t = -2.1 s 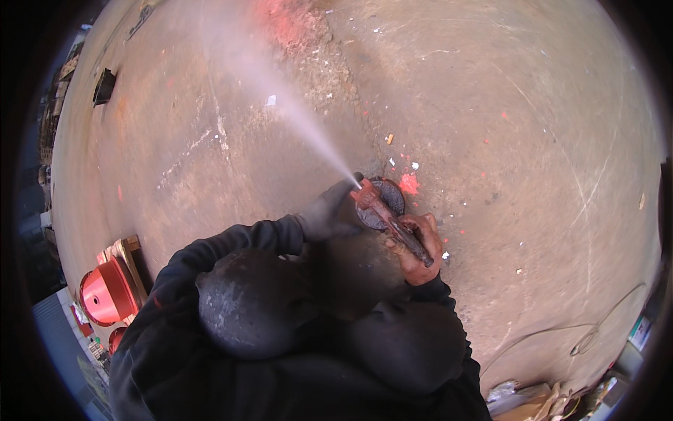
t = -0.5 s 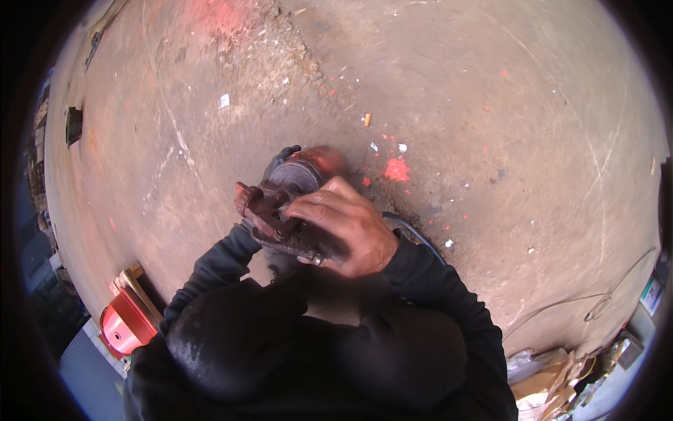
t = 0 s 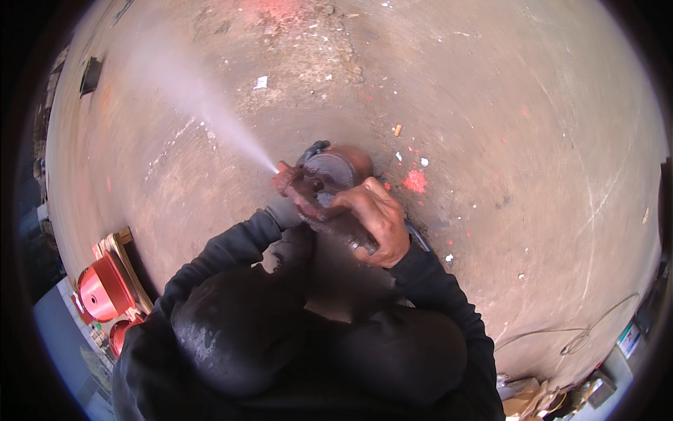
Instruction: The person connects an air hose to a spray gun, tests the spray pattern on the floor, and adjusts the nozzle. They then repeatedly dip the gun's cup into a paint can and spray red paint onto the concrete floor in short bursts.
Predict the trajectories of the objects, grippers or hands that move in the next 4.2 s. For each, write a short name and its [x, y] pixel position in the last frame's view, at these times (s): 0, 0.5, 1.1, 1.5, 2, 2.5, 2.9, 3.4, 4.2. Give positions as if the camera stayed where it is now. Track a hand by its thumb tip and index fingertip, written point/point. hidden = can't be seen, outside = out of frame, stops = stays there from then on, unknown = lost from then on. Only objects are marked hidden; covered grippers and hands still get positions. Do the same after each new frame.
paint-crusted spray gun with blue hose: [316, 204] [357, 180] [550, 160] [540, 159] [519, 148] [515, 148] [505, 147] [498, 151] [479, 156]
left hand: [305, 185]/[329, 166] [343, 201]/[336, 145] [348, 201]/[334, 136] [344, 200]/[333, 136] [344, 201]/[332, 135] [341, 200]/[332, 135] [339, 199]/[329, 135] [335, 204]/[319, 140] [315, 202]/[306, 147]
right hand: [349, 234]/[337, 200] [356, 213]/[364, 178] [557, 201]/[556, 155] [537, 179]/[543, 163] [517, 164]/[522, 150] [511, 161]/[513, 151] [501, 163]/[506, 155] [500, 176]/[502, 164] [478, 186]/[485, 170]

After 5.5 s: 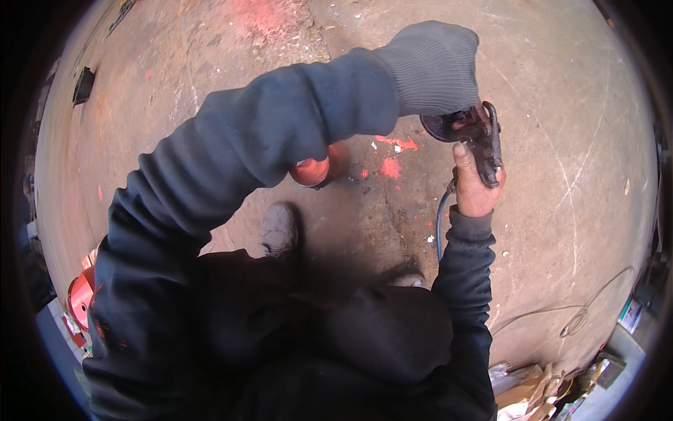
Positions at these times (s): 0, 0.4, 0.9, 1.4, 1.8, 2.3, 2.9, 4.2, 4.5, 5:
paint-crusted spray gun with blue hose: [480, 132] [481, 128] [479, 125] [477, 122] [474, 120] [460, 109] [370, 124] [356, 128] [360, 125] [364, 123]
red-stained metal paint cup: [318, 167] [318, 167] [318, 167] [318, 167] [318, 167] [318, 167] [316, 157] [327, 147] [331, 147] [333, 144]
left hand: [454, 76]/[461, 43] [456, 79]/[462, 48] [460, 80]/[453, 58] [453, 80]/[449, 52] [460, 85]/[441, 63] [321, 62]/[359, 22] [315, 199]/[299, 144] [345, 172]/[333, 123] [347, 175]/[334, 120] [345, 175]/[327, 118]
right hand: [453, 142]/[468, 126] [462, 136]/[472, 127] [462, 133]/[473, 119] [457, 131]/[467, 121] [455, 130]/[469, 115] [459, 140]/[464, 109] [379, 171]/[371, 106] [356, 150]/[359, 129] [359, 147]/[365, 120] [362, 147]/[369, 133]

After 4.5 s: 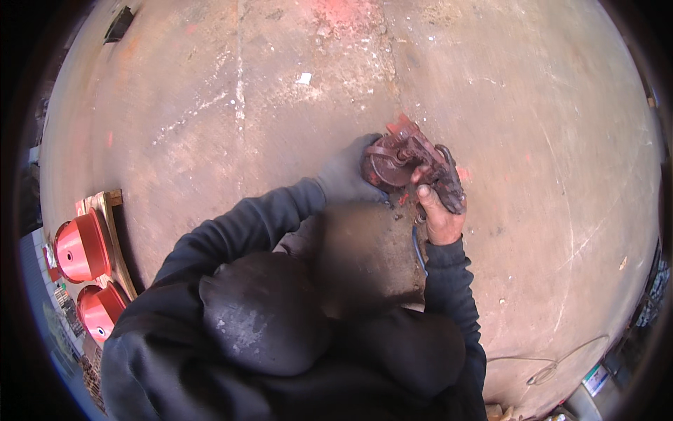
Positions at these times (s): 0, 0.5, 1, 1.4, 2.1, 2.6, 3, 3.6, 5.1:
paint-crusted spray gun with blue hose: [423, 162] [425, 160] [418, 164] [419, 165] [408, 175] [400, 178] [400, 184] [414, 178] [501, 228]
red-stained metal paint cup: [380, 168] [383, 167] [384, 171] [381, 170] [373, 176] [370, 178] [366, 178] [368, 188] [368, 188]
left hand: [389, 201]/[387, 140] [387, 201]/[381, 136] [385, 203]/[381, 141] [383, 200]/[385, 141] [380, 200]/[376, 145] [383, 206]/[377, 147] [374, 207]/[372, 150] [325, 132]/[336, 116] [518, 181]/[500, 139]
right hand: [419, 186]/[426, 157] [419, 184]/[426, 170] [411, 191]/[423, 169] [413, 190]/[421, 165] [400, 201]/[411, 177] [391, 204]/[407, 194] [399, 217]/[411, 182] [419, 211]/[423, 169] [454, 257]/[495, 197]

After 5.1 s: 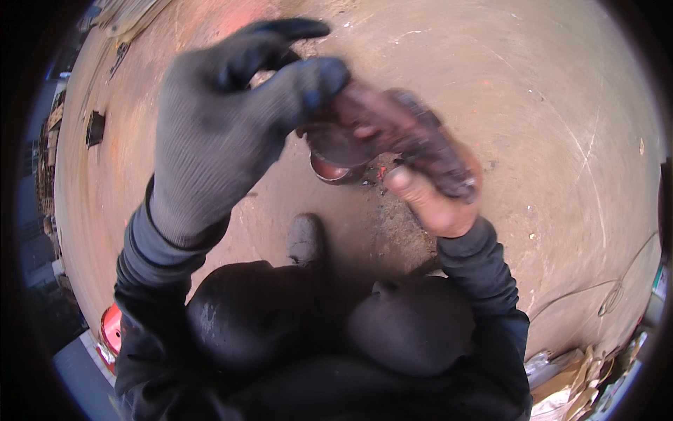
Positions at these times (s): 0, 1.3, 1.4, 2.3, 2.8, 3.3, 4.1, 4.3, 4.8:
paint-crusted spray gun with blue hose: [394, 128] [498, 102] [498, 102] [480, 100] [464, 93] [360, 146] [349, 144] [350, 149] [352, 158]
left hand: [335, 73]/[330, 59] [453, 60]/[457, 55] [452, 60]/[457, 55] [440, 59]/[438, 53] [375, 31]/[384, 24] [317, 212]/[303, 163] [353, 183]/[341, 136] [351, 185]/[336, 136] [348, 189]/[336, 141]
right hand: [376, 182]/[388, 109] [481, 114]/[487, 104] [481, 115]/[486, 103] [464, 118]/[470, 105] [468, 125]/[472, 96] [365, 205]/[378, 143] [357, 168]/[362, 145] [354, 172]/[362, 152] [355, 186]/[361, 161]

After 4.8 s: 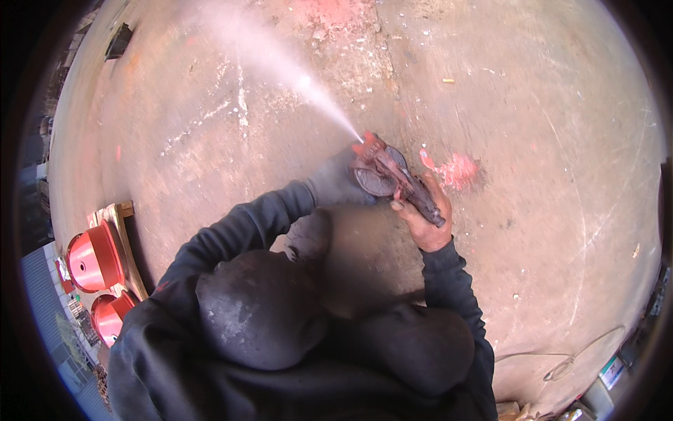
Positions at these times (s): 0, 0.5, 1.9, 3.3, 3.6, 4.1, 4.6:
paint-crusted spray gun with blue hose: [395, 177] [394, 180] [392, 177] [404, 171] [406, 171] [424, 163] [415, 156]
red-stained metal paint cup: [374, 176] [374, 174] [374, 176] [383, 173] [383, 174] [400, 176] [387, 165]
left hand: [376, 202]/[379, 148] [371, 174]/[375, 164] [375, 203]/[379, 153] [382, 200]/[386, 145] [388, 202]/[388, 144] [408, 207]/[414, 158] [395, 187]/[397, 135]
right hand: [390, 207]/[403, 183] [390, 209]/[405, 183] [388, 207]/[409, 185] [392, 200]/[413, 189] [394, 202]/[414, 189] [414, 188]/[429, 180] [406, 180]/[421, 168]

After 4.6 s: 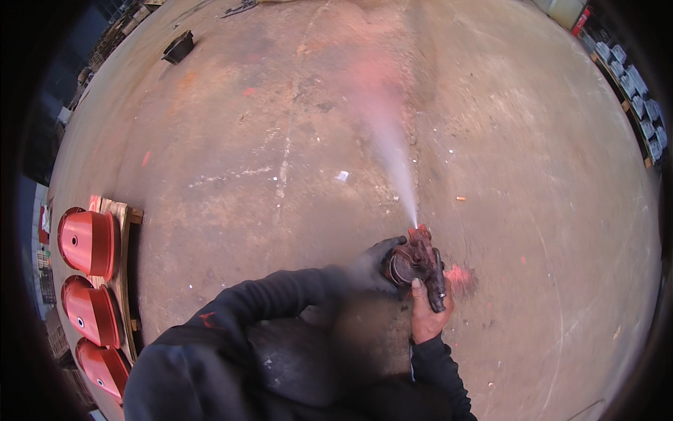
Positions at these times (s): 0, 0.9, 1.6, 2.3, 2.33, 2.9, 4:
paint-crusted spray gun with blue hose: [425, 263] [409, 271] [408, 271] [495, 297] [508, 300] [539, 304] [532, 298]
left hand: [404, 285]/[413, 243] [367, 276]/[380, 241] [396, 241]/[397, 236] [498, 256]/[490, 243] [512, 256]/[498, 246] [524, 272]/[523, 260] [540, 256]/[535, 249]
right hand: [415, 281]/[427, 273] [398, 293]/[419, 274] [396, 296]/[418, 272] [463, 326]/[488, 290] [475, 326]/[501, 290] [526, 307]/[542, 289] [518, 302]/[523, 295]

